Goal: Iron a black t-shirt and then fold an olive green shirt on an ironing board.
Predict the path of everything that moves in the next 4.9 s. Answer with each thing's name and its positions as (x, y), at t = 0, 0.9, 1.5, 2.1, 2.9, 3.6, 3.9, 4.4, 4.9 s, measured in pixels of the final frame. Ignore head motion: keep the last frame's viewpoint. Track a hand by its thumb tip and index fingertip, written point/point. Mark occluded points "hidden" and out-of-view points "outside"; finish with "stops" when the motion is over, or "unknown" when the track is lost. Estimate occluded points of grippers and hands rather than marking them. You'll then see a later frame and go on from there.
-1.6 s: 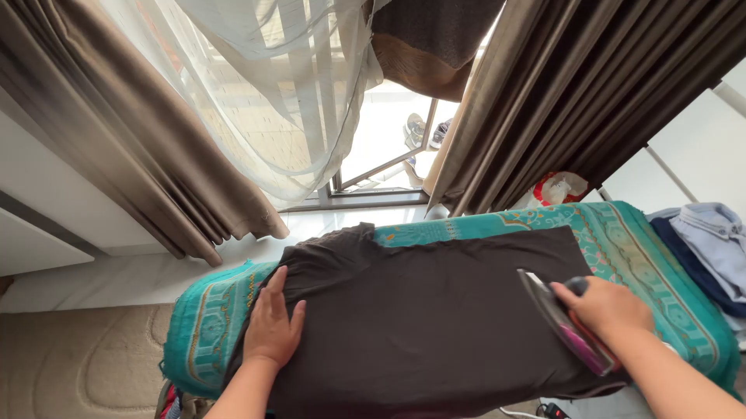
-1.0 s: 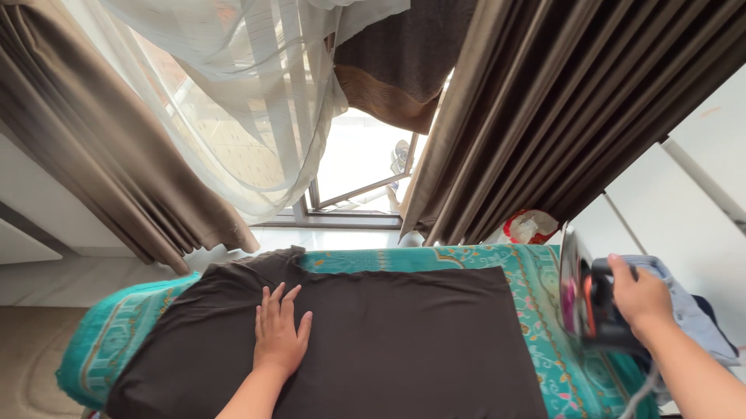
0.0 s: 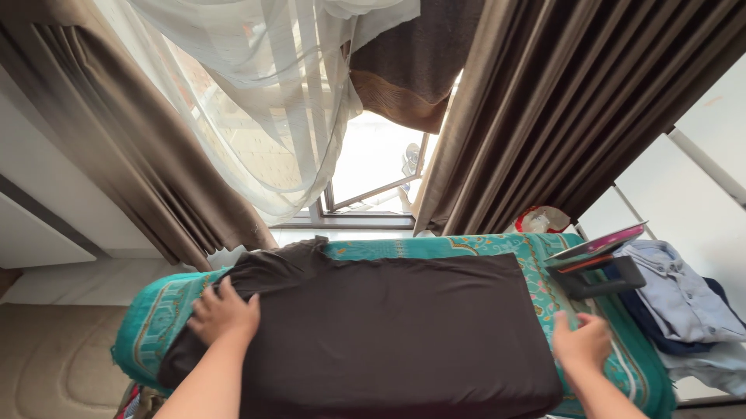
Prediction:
black t-shirt: (367, 332) (370, 298) (373, 304) (367, 327) (374, 346) (368, 367) (376, 327) (374, 299) (368, 304)
left hand: (257, 296)/(228, 275) (221, 199)/(234, 198) (243, 271)/(221, 272) (218, 310)/(202, 320) (229, 398)/(226, 381) outside (184, 311)/(203, 309) (209, 334)/(181, 321) (184, 322)/(186, 323)
right hand: (558, 313)/(582, 318) (547, 224)/(542, 213) (500, 270)/(516, 258) (513, 313)/(532, 331) (546, 393)/(557, 396) outside (581, 319)/(577, 323) (538, 336)/(546, 336) (548, 333)/(546, 331)

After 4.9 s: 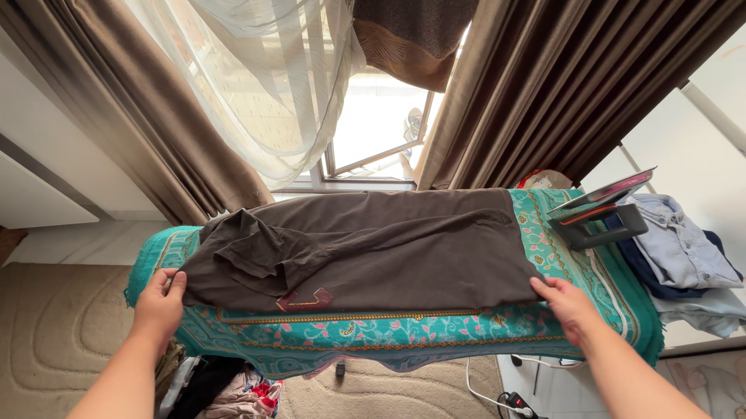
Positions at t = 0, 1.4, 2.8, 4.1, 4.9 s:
pink and black clothes iron: (599, 214) (599, 214) (599, 214) (599, 214) (561, 205)
left hand: (183, 273)/(184, 275) (247, 288)/(246, 282) (283, 216)/(274, 218) (380, 268)/(396, 240) (380, 271)/(381, 244)
right hand: (535, 278)/(534, 278) (340, 317)/(323, 273) (312, 247)/(326, 239) (531, 292)/(552, 304) (562, 187)/(577, 186)

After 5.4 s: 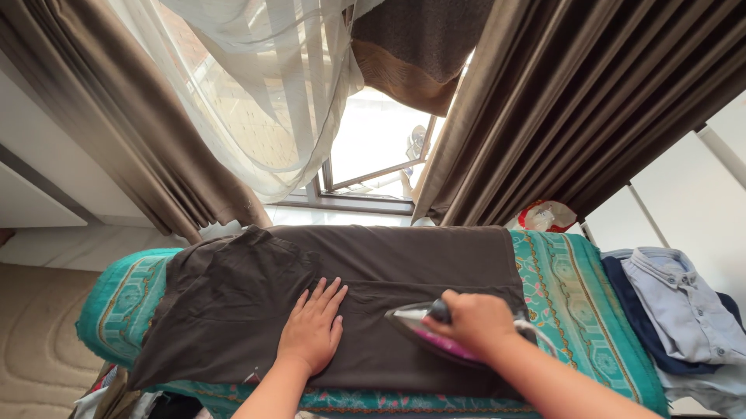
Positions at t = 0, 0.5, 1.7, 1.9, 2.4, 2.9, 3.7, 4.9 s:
black t-shirt: (344, 305) (344, 305) (344, 305) (344, 305) (344, 305) (344, 305) (354, 321) (342, 317)
pink and black clothes iron: (452, 332) (489, 337) (469, 336) (441, 342) (382, 351) (361, 331) (262, 324) (272, 284)
left hand: (339, 320)/(344, 288) (341, 318)/(346, 285) (307, 310)/(316, 283) (240, 297)/(244, 268) (229, 312)/(234, 279) (230, 311)/(220, 273) (189, 332)/(187, 325) (173, 338)/(192, 311)
right hand: (423, 321)/(455, 313) (471, 340)/(496, 325) (448, 318)/(474, 316) (411, 338)/(443, 329) (352, 349)/(388, 342) (330, 315)/(366, 314) (222, 308)/(260, 304) (233, 269)/(268, 262)

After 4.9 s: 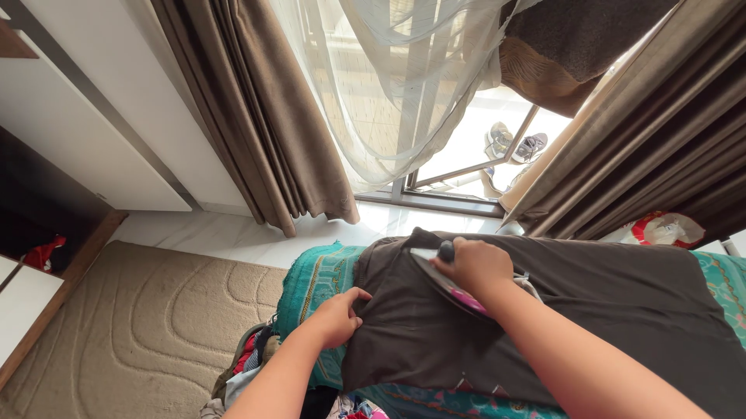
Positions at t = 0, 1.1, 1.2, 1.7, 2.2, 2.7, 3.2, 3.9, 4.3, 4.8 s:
pink and black clothes iron: (464, 279) (542, 345) (560, 355) (736, 376) outside outside outside stops
left hand: (359, 322)/(370, 297) (371, 316)/(364, 289) (405, 307)/(404, 283) (465, 306)/(450, 259) (455, 301)/(439, 263) (447, 295)/(436, 250) (431, 259)/(405, 231) (416, 238)/(401, 234) (401, 295)/(406, 282) (409, 295)/(403, 283)
right hand: (430, 261)/(459, 257) (518, 320)/(549, 323) (539, 330)/(572, 336) (729, 336)/outside outside outside (738, 296)/outside (473, 276)/(493, 266) (501, 319)/(496, 310) (638, 345)/(651, 336)

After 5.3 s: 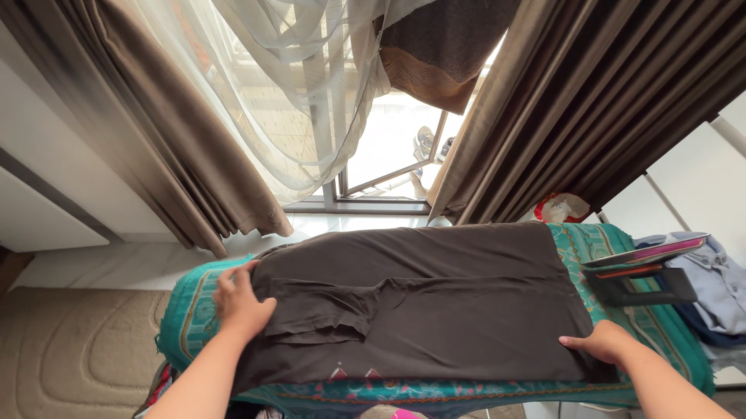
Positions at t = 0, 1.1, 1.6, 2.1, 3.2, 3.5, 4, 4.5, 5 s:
black t-shirt: (414, 308) (417, 303) (422, 314) (412, 297) (414, 284) (420, 319) (420, 360) (421, 351) (407, 294)
left hand: (269, 297)/(266, 261) (247, 365)/(235, 367) (271, 333)/(249, 307) (303, 248)/(287, 236) (298, 195)/(299, 178) (274, 230)/(276, 200) (213, 375)/(241, 350) (293, 293)/(284, 289) (284, 236)/(283, 229)
right hand: (562, 340)/(596, 329) (600, 355)/(612, 343) (568, 331)/(579, 313) (520, 243)/(515, 232) (551, 249)/(548, 244) (593, 275)/(588, 273) (619, 388)/(605, 382) (534, 314)/(537, 308) (513, 239)/(512, 235)

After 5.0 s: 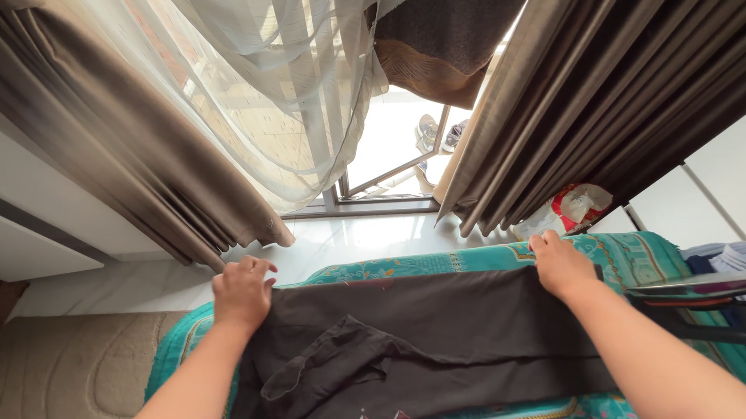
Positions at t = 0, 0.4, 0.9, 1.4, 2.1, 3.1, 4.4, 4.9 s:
black t-shirt: (420, 343) (434, 335) (432, 345) (434, 347) (434, 340) (406, 329) (416, 333) (416, 333)
pink and black clothes iron: (694, 305) (694, 305) (694, 305) (694, 305) (694, 305) (694, 305) (651, 250) (516, 316)
left hand: (273, 279)/(271, 270) (351, 341)/(326, 320) (334, 406)/(334, 352) outside (279, 343)/(264, 315) (406, 296)/(402, 266) (432, 313)/(422, 275) (394, 299)/(393, 266)
right hand: (537, 262)/(535, 257) (508, 270)/(523, 261) (370, 379)/(364, 347) (385, 414)/(376, 399) (394, 351)/(403, 330) (562, 267)/(556, 258) (661, 253)/(681, 251) (479, 313)/(510, 299)

